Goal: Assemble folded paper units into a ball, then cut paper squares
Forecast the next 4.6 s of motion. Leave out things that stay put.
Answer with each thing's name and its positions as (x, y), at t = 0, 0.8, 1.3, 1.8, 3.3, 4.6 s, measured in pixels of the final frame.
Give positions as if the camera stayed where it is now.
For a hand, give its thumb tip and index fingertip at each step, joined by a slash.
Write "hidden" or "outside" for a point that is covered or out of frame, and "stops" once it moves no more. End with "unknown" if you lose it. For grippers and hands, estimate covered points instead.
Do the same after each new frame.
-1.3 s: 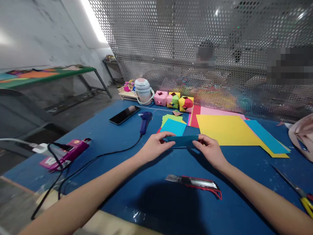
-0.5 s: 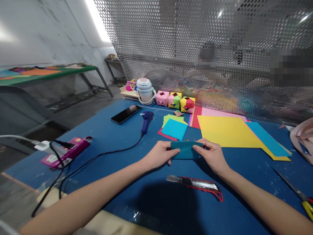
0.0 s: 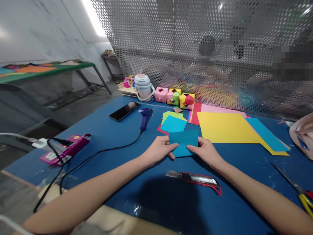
blue paper square: (183, 143) (182, 142) (180, 145) hidden (181, 154) (181, 151)
red utility knife: (194, 179) (194, 179) (194, 179) (194, 179) (213, 166) (211, 175)
left hand: (181, 145)/(179, 147) (173, 139)/(173, 128) (172, 141)/(171, 138) unknown
right hand: (187, 145)/(188, 144) (187, 150)/(189, 148) (186, 151)/(187, 144) (193, 155)/(190, 151) (219, 171)/(214, 164) (219, 182)/(210, 172)

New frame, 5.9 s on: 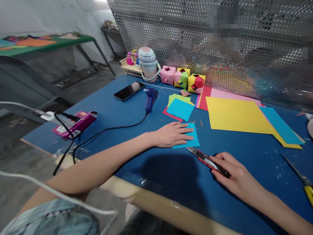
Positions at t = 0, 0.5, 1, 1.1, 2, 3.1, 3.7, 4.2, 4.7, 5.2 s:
blue paper square: (187, 135) (186, 135) (186, 135) (186, 135) (187, 135) (187, 125) (182, 115) (180, 115) (180, 116) (178, 110)
red utility knife: (208, 161) (202, 161) (197, 160) (196, 160) (192, 167) (194, 170) stops
left hand: (185, 144)/(191, 140) (186, 143)/(192, 139) (186, 143)/(193, 139) (186, 143)/(193, 139) (186, 144)/(193, 139) (179, 129)/(180, 131) (179, 126)/(178, 114) (175, 119)/(176, 114) (172, 121)/(174, 118) (172, 114)/(175, 113)
right hand: (214, 168)/(205, 160) (208, 168)/(200, 160) (202, 167)/(193, 159) (201, 166)/(192, 158) (204, 175)/(194, 170) (202, 112)/(198, 116) (200, 112)/(200, 115) (194, 103)/(195, 104) (178, 100)/(178, 97) (176, 113)/(175, 101)

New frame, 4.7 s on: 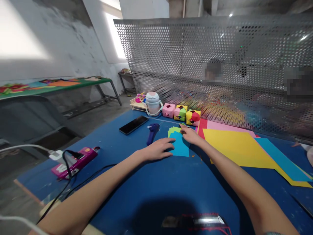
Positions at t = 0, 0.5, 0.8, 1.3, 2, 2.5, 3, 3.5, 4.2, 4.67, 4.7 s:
blue paper square: (179, 149) (177, 142) (176, 139) (179, 137) stops
large yellow paper sheet: (235, 148) (235, 148) (235, 148) (235, 148) (235, 148) (235, 148) (235, 148) (233, 148) (225, 165) (214, 168) (214, 168)
left hand: (172, 154)/(173, 151) (172, 147)/(174, 146) (168, 137)/(170, 135) (170, 151)/(173, 144) (164, 141)/(168, 138) (169, 149)/(171, 146) (175, 145)/(173, 148) (178, 152)/(176, 155) (184, 152)/(184, 148) (183, 155)/(184, 154) (183, 155)/(183, 154)
right hand: (178, 132)/(178, 129) (175, 146)/(175, 134) (174, 149)/(174, 137) (186, 132)/(186, 128) (186, 153)/(180, 153) (186, 155)/(183, 154) (200, 144)/(196, 140) (218, 134)/(217, 132) (213, 139)/(211, 138) (208, 140)/(210, 141) (209, 140)/(211, 142)

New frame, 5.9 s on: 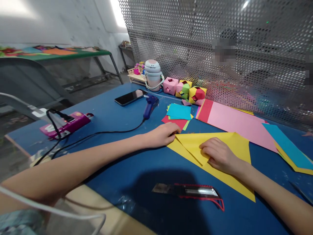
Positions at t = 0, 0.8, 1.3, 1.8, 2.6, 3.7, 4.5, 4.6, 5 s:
left hand: (174, 135)/(179, 136) (170, 142)/(173, 145) (167, 143)/(171, 147) (166, 144)/(170, 148) (166, 145)/(169, 148) (166, 145)/(167, 148) (166, 144)/(168, 148) (166, 145)/(168, 148) (166, 134)/(169, 138)
right hand: (211, 152)/(203, 157) (216, 160)/(209, 162) (216, 166)/(211, 169) (220, 169)/(214, 172) (224, 175)/(216, 172) (221, 177)/(215, 173) (224, 178)/(215, 175) stops

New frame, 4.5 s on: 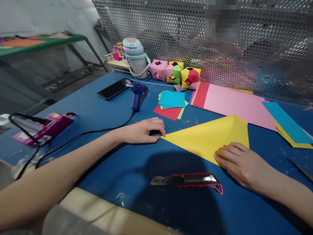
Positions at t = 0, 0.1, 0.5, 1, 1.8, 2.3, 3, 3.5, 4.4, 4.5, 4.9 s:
left hand: (161, 136)/(164, 139) (161, 136)/(164, 139) (159, 125)/(163, 129) (171, 143)/(174, 147) (192, 170)/(184, 154) (235, 209)/(209, 173) (202, 179)/(190, 151) (159, 134)/(165, 136) (162, 134)/(164, 138) stops

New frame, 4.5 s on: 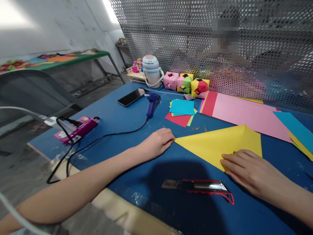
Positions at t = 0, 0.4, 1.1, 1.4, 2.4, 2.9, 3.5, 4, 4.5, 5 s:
left hand: (173, 139)/(174, 143) (173, 139)/(174, 143) (172, 137)/(173, 141) (168, 133)/(172, 135) (185, 151)/(191, 150) (185, 149)/(190, 150) (196, 161)/(196, 157) (213, 203)/(207, 167) (212, 204)/(207, 168) (210, 205)/(210, 168)
right hand: (230, 170)/(221, 165) (228, 168)/(221, 164) (229, 167)/(221, 162) (229, 168)/(221, 162) (230, 167)/(221, 166) (228, 169)/(220, 166) (229, 169)/(222, 168) (208, 154)/(202, 149) (186, 145)/(178, 146) (213, 151)/(207, 132)

